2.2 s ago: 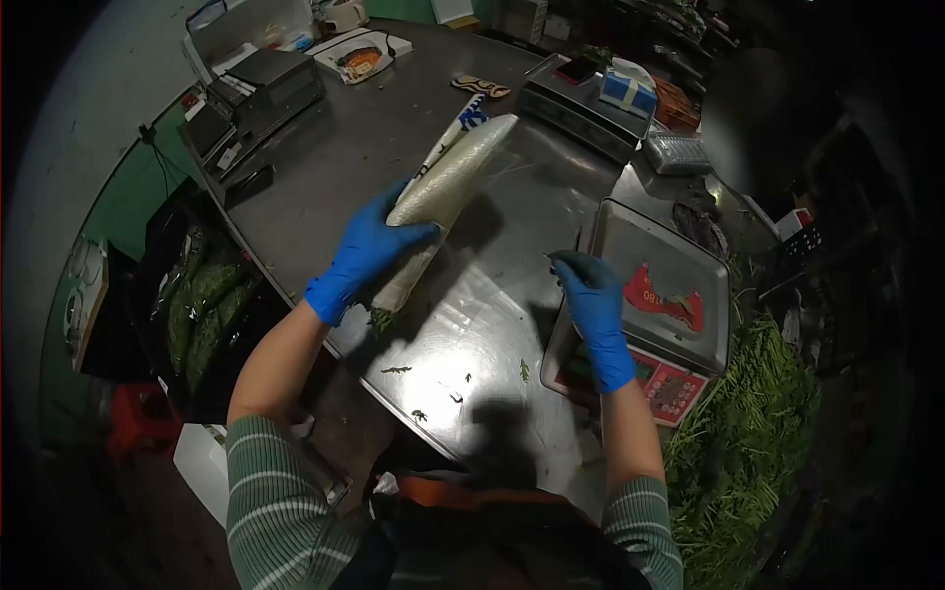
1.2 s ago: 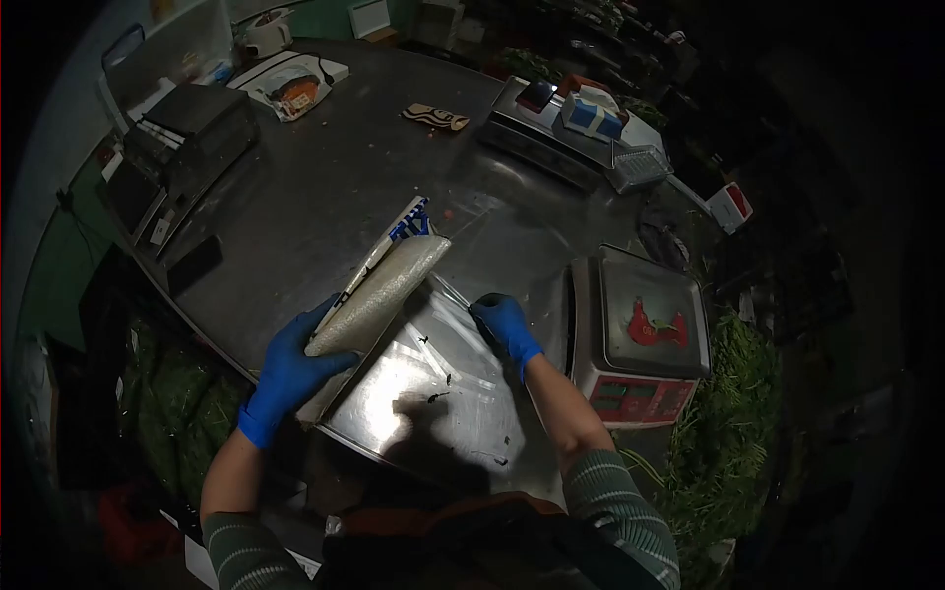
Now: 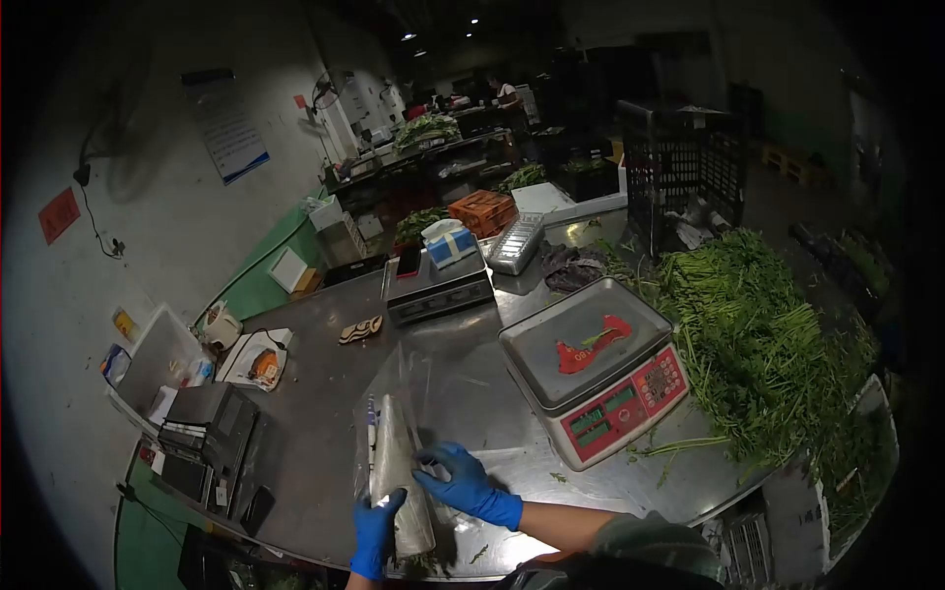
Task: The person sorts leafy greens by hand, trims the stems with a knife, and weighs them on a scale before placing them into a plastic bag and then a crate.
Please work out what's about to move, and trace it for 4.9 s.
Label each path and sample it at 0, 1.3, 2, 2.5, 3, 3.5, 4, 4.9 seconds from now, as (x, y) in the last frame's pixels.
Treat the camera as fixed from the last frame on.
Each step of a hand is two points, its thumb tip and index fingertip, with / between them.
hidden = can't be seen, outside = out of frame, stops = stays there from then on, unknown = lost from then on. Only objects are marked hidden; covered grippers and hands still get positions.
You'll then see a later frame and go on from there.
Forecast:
white printed woven sack sheet: (396, 475) (449, 441) (437, 437) (525, 213) (557, 328) stops
bunch of leafy greens: (418, 558) (418, 447) (397, 419) (386, 457) (416, 478) (424, 485) (429, 490) (415, 492)
clear plastic bag: (396, 435) (425, 461) (423, 464) (390, 464) (423, 483) (433, 491) (436, 495) (423, 496)
left hand: (399, 491)/(389, 475) (364, 449)/(386, 409) (358, 439)/(373, 404) (362, 467)/(371, 428) (461, 536)/(460, 501) (431, 549)/(441, 517) (464, 554)/(476, 537) (457, 548)/(467, 534)
right hand: (416, 473)/(420, 453) (460, 416)/(464, 436) (447, 417)/(429, 410) (596, 286)/(585, 270) (474, 533)/(475, 527) (493, 542)/(498, 536) (500, 542)/(500, 539) (521, 535)/(520, 532)

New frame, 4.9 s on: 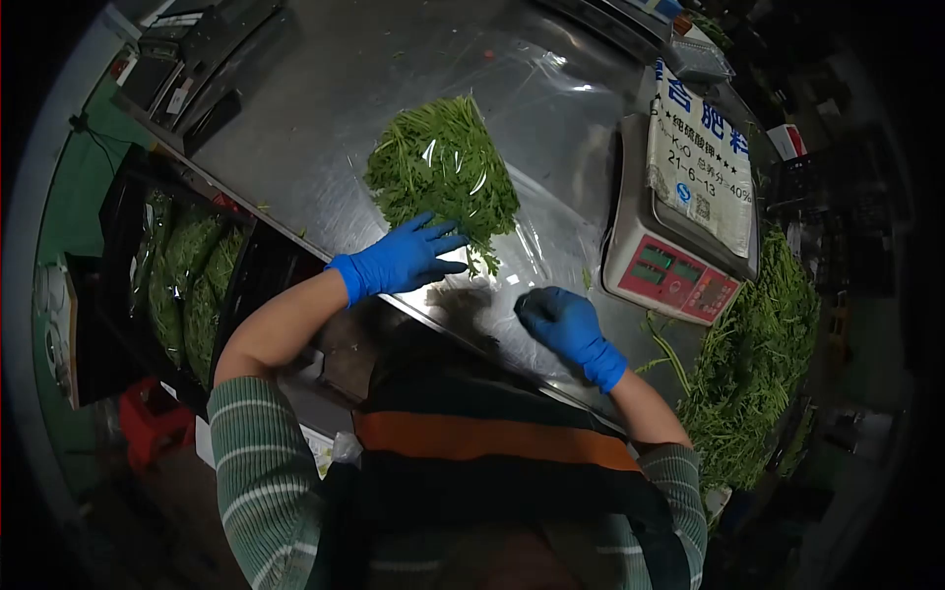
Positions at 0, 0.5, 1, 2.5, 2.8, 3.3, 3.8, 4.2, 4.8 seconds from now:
bunch of leafy greens: (442, 174) (441, 177) (436, 178) (425, 203) (421, 202) (198, 219) (135, 240) hidden hidden
clear plastic bag: (443, 184) (443, 187) (441, 190) (422, 210) (422, 207) (200, 220) (137, 241) hidden hidden
left hand: (440, 277)/(463, 267) (440, 288)/(463, 271) (438, 286)/(459, 270) (376, 216)/(402, 232) (387, 220)/(351, 182) (193, 233)/(202, 213) (131, 258)/(145, 250) (254, 131)/(273, 121) (610, 219)/(644, 193)
right hand: (524, 316)/(524, 310) (479, 294)/(484, 290) (550, 334)/(543, 322) (490, 206)/(494, 212) (493, 185)/(498, 186) (217, 184)/(216, 183) (262, 198)/(265, 200) (298, 214)/(301, 208) (657, 402)/(684, 375)

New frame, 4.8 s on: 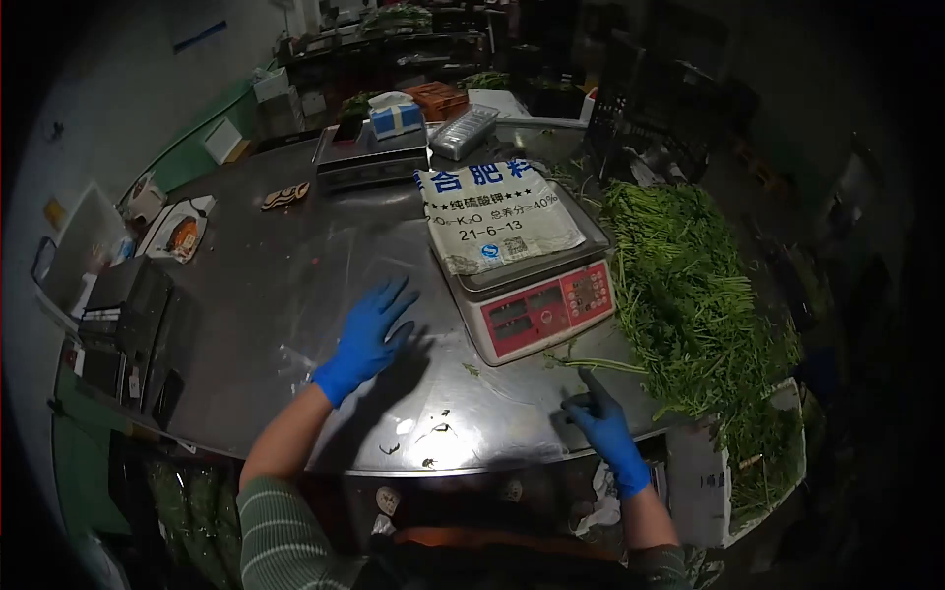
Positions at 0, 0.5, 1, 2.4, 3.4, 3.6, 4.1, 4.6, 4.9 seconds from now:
bunch of long-stemmed leafy greens: hidden hidden hidden (726, 300) (740, 254) (729, 260) (725, 262) (723, 251) (732, 259)
left hand: (409, 327)/(415, 293) (454, 231)/(454, 214) (374, 248)/(360, 230) (740, 320)/(735, 286) (751, 248)/(745, 239) (751, 257)/(747, 249) (752, 260)/(736, 231) (732, 258)/(722, 228) (744, 263)/(734, 226)
right hand: (573, 409)/(584, 372) (782, 349)/(790, 330) (785, 227)/(791, 208) (742, 321)/(741, 291) (769, 280)/(777, 264) (731, 278)/(736, 264) (722, 256)/(721, 247) (742, 261)/(739, 248) (732, 272)/(731, 259)

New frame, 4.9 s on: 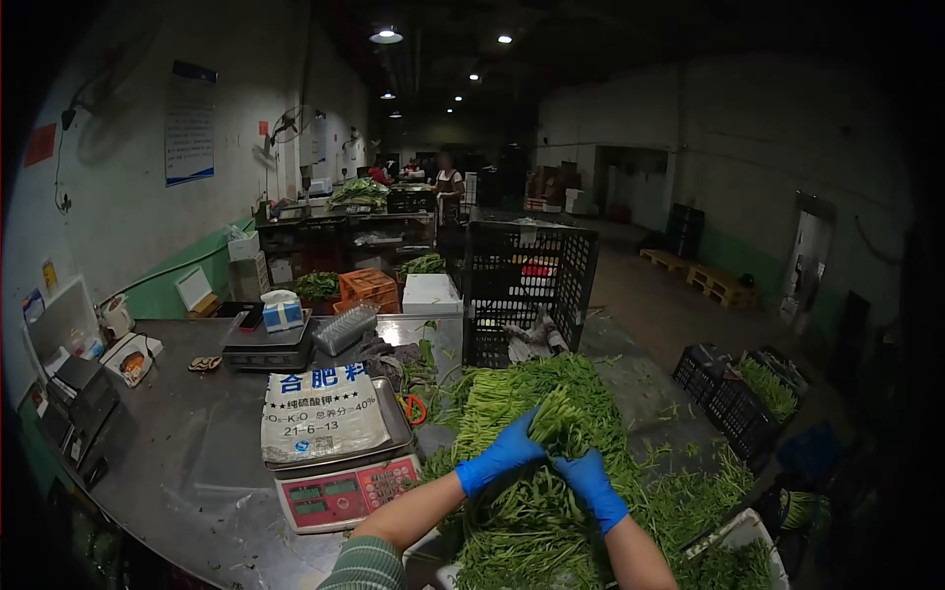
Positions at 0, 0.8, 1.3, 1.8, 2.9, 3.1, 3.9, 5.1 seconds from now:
bunch of long-stemmed leafy greens: (546, 442) (477, 417) (532, 376) (490, 346) (569, 458) (565, 505) outside (724, 589)
left hand: (555, 446)/(545, 403) (497, 380)/(498, 361) (544, 286)/(550, 281) (481, 252)/(484, 255) (600, 464)/(619, 439) (570, 568)/(596, 575) outside/(591, 579) (735, 586)/(737, 580)
right hand: (551, 456)/(557, 440) (793, 459)/(792, 449) (680, 464)/(690, 441) (553, 555)/(552, 542) (616, 468)/(574, 470) (600, 488)/(560, 486) outside outside

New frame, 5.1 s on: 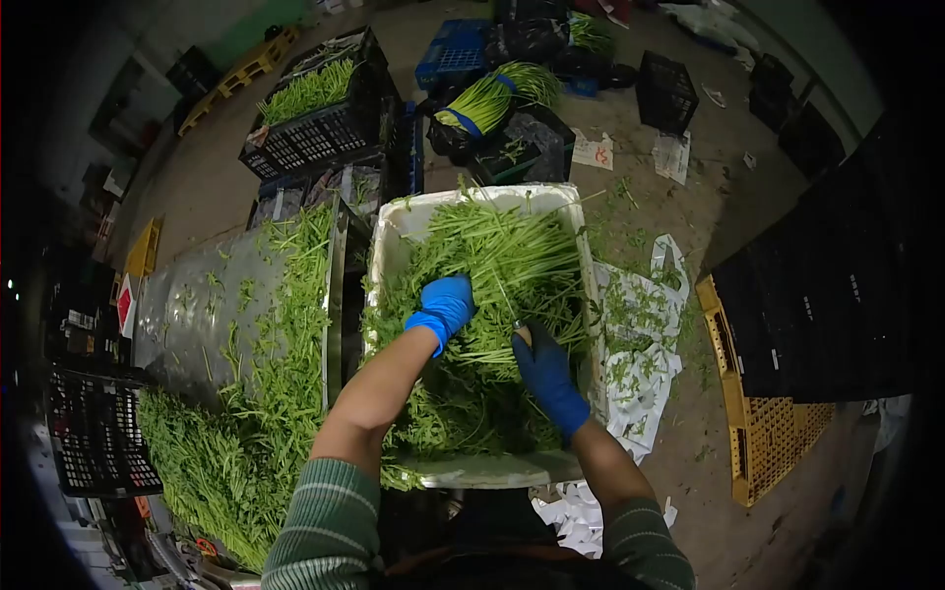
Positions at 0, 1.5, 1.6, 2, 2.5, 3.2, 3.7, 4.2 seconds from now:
bunch of long-stemmed leafy greens: (458, 322) (203, 560) (223, 559) (310, 419) (205, 542) (229, 573) (214, 582) (221, 583)
wooden-handled knife: (521, 332) (289, 394) stops
left hand: (466, 303)/(459, 293) (159, 573)/(154, 542) (170, 559)/(172, 540) (218, 581)/(228, 568) (196, 561)/(199, 522) (225, 573)/(208, 557) (204, 573)/(179, 558) (216, 575)/(193, 560)
right hand: (517, 337)/(524, 326) (228, 557)/(208, 535) (257, 553)/(231, 548) (307, 437)/(303, 427) (216, 524)/(184, 504) (190, 493)/(172, 461) (185, 513)/(184, 496) (198, 541)/(196, 526)

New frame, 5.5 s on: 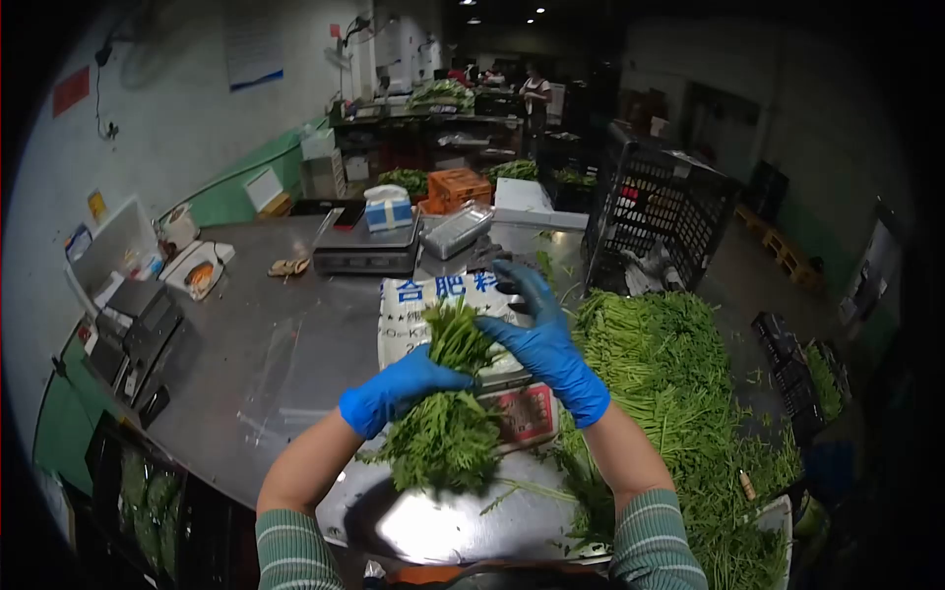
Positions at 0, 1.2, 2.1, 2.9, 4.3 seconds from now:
white printed woven sack sheet: (440, 317) (440, 317) (440, 317) (454, 327) (459, 341)
bunch of long-stemmed leafy greens: (447, 398) (473, 427) (477, 472) (331, 332) (401, 271)
left hand: (472, 384)/(482, 354) (494, 425)/(506, 397) (492, 486)/(523, 457) (280, 291)/(292, 297) (409, 273)/(413, 245)
right hand: (477, 328)/(499, 263) (505, 410)/(501, 384) (491, 401)/(481, 395) (452, 370)/(455, 349) (391, 370)/(394, 368)

